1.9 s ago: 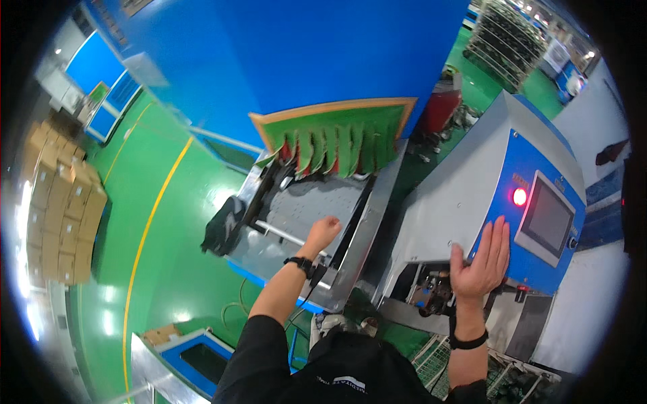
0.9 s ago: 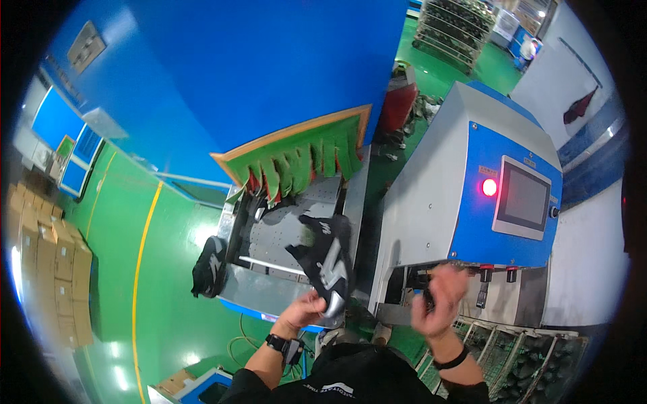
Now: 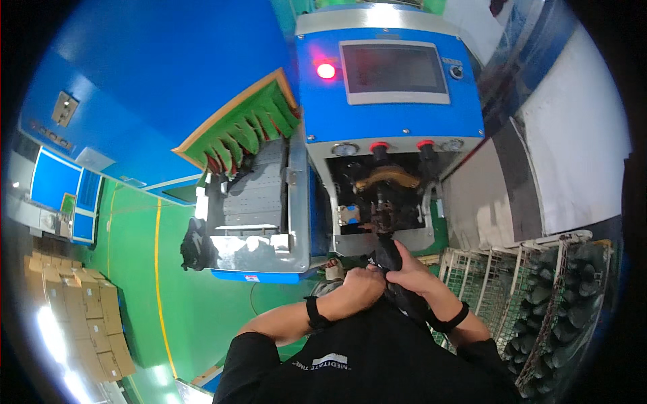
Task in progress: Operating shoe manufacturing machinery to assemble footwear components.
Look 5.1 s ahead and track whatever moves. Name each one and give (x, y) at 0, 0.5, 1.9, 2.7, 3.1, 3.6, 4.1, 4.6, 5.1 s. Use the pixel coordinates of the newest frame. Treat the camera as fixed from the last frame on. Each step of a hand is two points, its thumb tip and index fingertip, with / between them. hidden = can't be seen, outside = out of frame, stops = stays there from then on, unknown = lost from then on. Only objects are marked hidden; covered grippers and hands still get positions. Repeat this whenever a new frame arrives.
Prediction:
black sneaker with white stripes: (396, 278) (414, 256) (394, 231) (340, 265) (396, 282) (415, 291) (412, 292) (271, 243) (233, 250)
green shoe last: hidden hidden hidden (414, 236) (515, 376) outside outside hidden hidden
left hand: (372, 281)/(370, 270) (380, 283)/(370, 283) (367, 235)/(376, 251) (330, 247)/(339, 254) (404, 275)/(396, 263) (434, 286)/(423, 274) (421, 287)/(413, 279) (254, 258)/(254, 251) (233, 255)/(226, 257)
right hand: (387, 276)/(397, 242) (419, 250)/(423, 221) (390, 251)/(397, 224) (404, 267)/(423, 241) (492, 389)/(510, 379) outside outside (486, 266)/(481, 260) (323, 133)/(328, 111)

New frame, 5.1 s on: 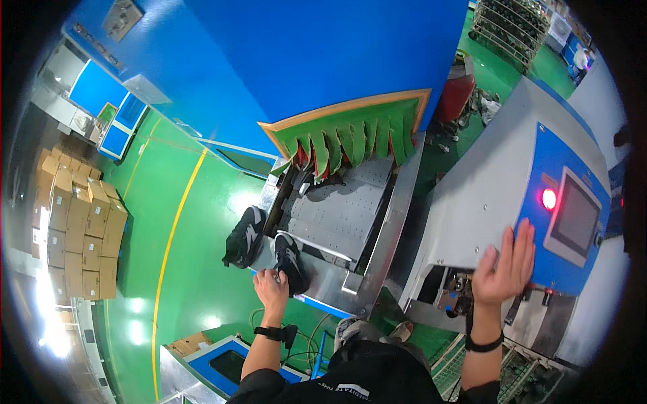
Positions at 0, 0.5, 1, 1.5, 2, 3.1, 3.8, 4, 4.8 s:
black sneaker with white stripes: (313, 181) (303, 182) (349, 225) (441, 336) (476, 366) (472, 308) (426, 367) (415, 354) (430, 354)
green shoe last: hidden hidden (358, 195) (412, 320) (456, 330) hidden (459, 313) (459, 310) (457, 399)
left hand: (285, 274)/(275, 270) (307, 197)/(294, 190) (340, 252)/(342, 256) (419, 356)/(420, 321) (444, 376)/(431, 381) (429, 311)/(429, 317) (430, 343)/(425, 354) (417, 344)/(417, 343) (437, 348)/(428, 347)
right hand: (493, 246)/(510, 225) (496, 264)/(512, 242) (478, 272)/(494, 253) (447, 343)/(449, 308) (483, 353)/(476, 343) (470, 301)/(493, 278) (433, 377)/(454, 357) (457, 332)/(465, 315) outside

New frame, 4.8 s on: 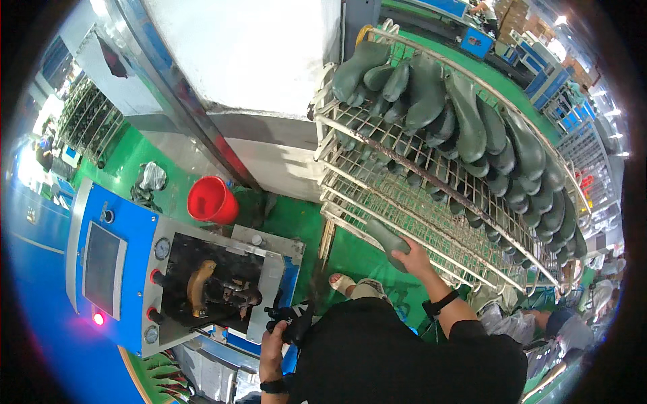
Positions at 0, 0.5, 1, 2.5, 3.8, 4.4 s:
black sneaker with white stripes: (293, 323) (296, 321) (297, 303) (245, 383) outside hidden
green shoe last: (389, 243) (394, 218) (397, 252) hidden hidden hidden
left hand: (281, 321)/(287, 324) (286, 321)/(290, 325) (285, 300)/(289, 303) (260, 398)/(256, 398) outside (211, 363)/(207, 363)
right hand: (395, 250)/(399, 237) (391, 227)/(403, 216) (409, 258)/(410, 246) (315, 186)/(312, 181) (228, 341)/(223, 340) (143, 333)/(126, 324)

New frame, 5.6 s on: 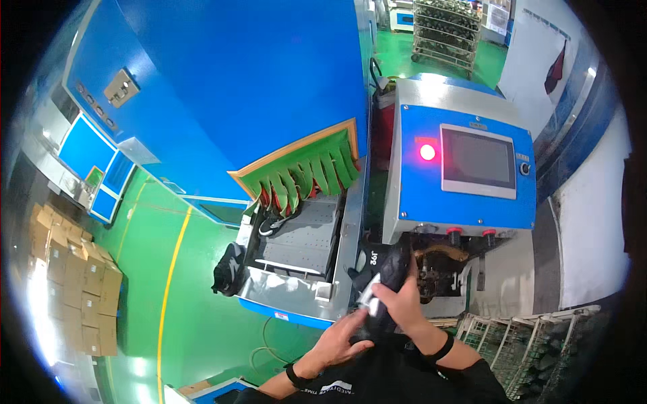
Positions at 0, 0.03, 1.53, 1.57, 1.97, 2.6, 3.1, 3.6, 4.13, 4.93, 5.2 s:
black sneaker with white stripes: (382, 283) (384, 286) (443, 284) (444, 283) (435, 282) (423, 325) (377, 329) (405, 319) (450, 349) (424, 343) (341, 308)
green shoe last: hidden hidden hidden hidden hidden (440, 282) (430, 290) outside hidden hidden hidden
left hand: (369, 342)/(363, 307) (369, 338)/(362, 305) (393, 319)/(389, 319) (392, 322)/(389, 322) (394, 337)/(396, 335) (411, 308)/(420, 325) (390, 322)/(391, 325) (422, 315)/(414, 317) (471, 359)/(464, 347) (437, 345)/(431, 338) (320, 311)/(326, 304)
right hand: (373, 287)/(400, 251) (377, 292)/(400, 252) (440, 290)/(454, 259) (436, 289)/(448, 259) (429, 275)/(446, 258) (419, 340)/(428, 318) (417, 299)/(427, 290) outside unknown

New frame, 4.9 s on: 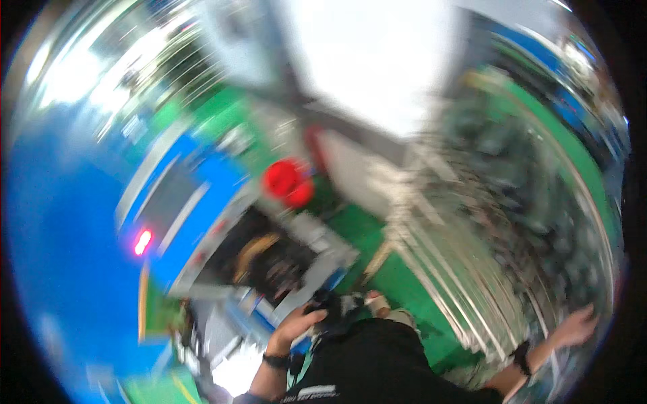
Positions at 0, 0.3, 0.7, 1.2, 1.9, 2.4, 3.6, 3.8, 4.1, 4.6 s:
black sneaker with white stripes: (336, 311) (257, 349) (237, 374) (232, 378) stops
black sneaker with white stripes: (191, 335) (191, 335) (191, 335) (187, 348) (188, 331) (266, 325) (259, 282) (256, 283) (240, 295) (294, 346)
green shoe last: hidden hidden hidden hidden (195, 336) hidden hidden hidden hidden (275, 288)
left hand: (324, 313)/(325, 308) (236, 366)/(239, 358) (242, 376)/(244, 383) (194, 333)/(187, 331) (207, 340)/(199, 330) (277, 336)/(275, 334) (283, 303)/(288, 306) (283, 306)/(291, 309) (268, 307)/(289, 308) (290, 328)/(303, 328)
right hand: (590, 305)/(594, 310) (485, 206)/(505, 188) (178, 278)/(164, 256) (185, 289)/(176, 260) (204, 322)/(178, 302) (285, 313)/(282, 311) (276, 270)/(263, 244) (275, 271)/(264, 246) (283, 299)/(265, 280) (284, 305)/(297, 278)

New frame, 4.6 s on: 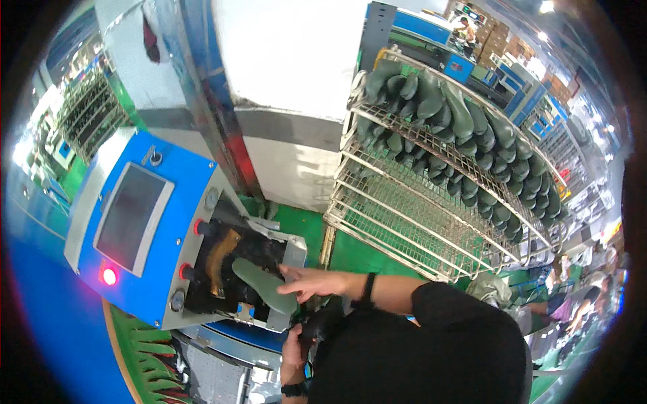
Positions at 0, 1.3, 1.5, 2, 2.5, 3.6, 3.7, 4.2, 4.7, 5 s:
black sneaker with white stripes: (321, 323) (385, 248) (370, 239) (259, 403) outside outside outside hidden hidden hidden
black sneaker with white stripes: hidden hidden hidden (186, 369) (186, 369) (186, 369) (186, 369) (184, 359) (197, 370) (246, 357)
green shoe last: hidden hidden hidden hidden hidden hidden hidden hidden (194, 368) (229, 359)
left hand: (295, 325)/(306, 321) (340, 251)/(335, 262) (328, 273)/(328, 275) (283, 391)/(279, 393) outside outside (257, 383)/(255, 383) (196, 360)/(181, 362) (212, 369)/(206, 374) (261, 358)/(236, 358)
right hand: (284, 295)/(280, 268) (517, 233)/(517, 228) (490, 210)/(491, 204) (345, 192)/(343, 184) (286, 273)/(276, 270) (168, 311)/(145, 302) (163, 311)/(141, 298) (180, 311)/(158, 300) (171, 311)/(151, 295) (259, 354)/(220, 320)

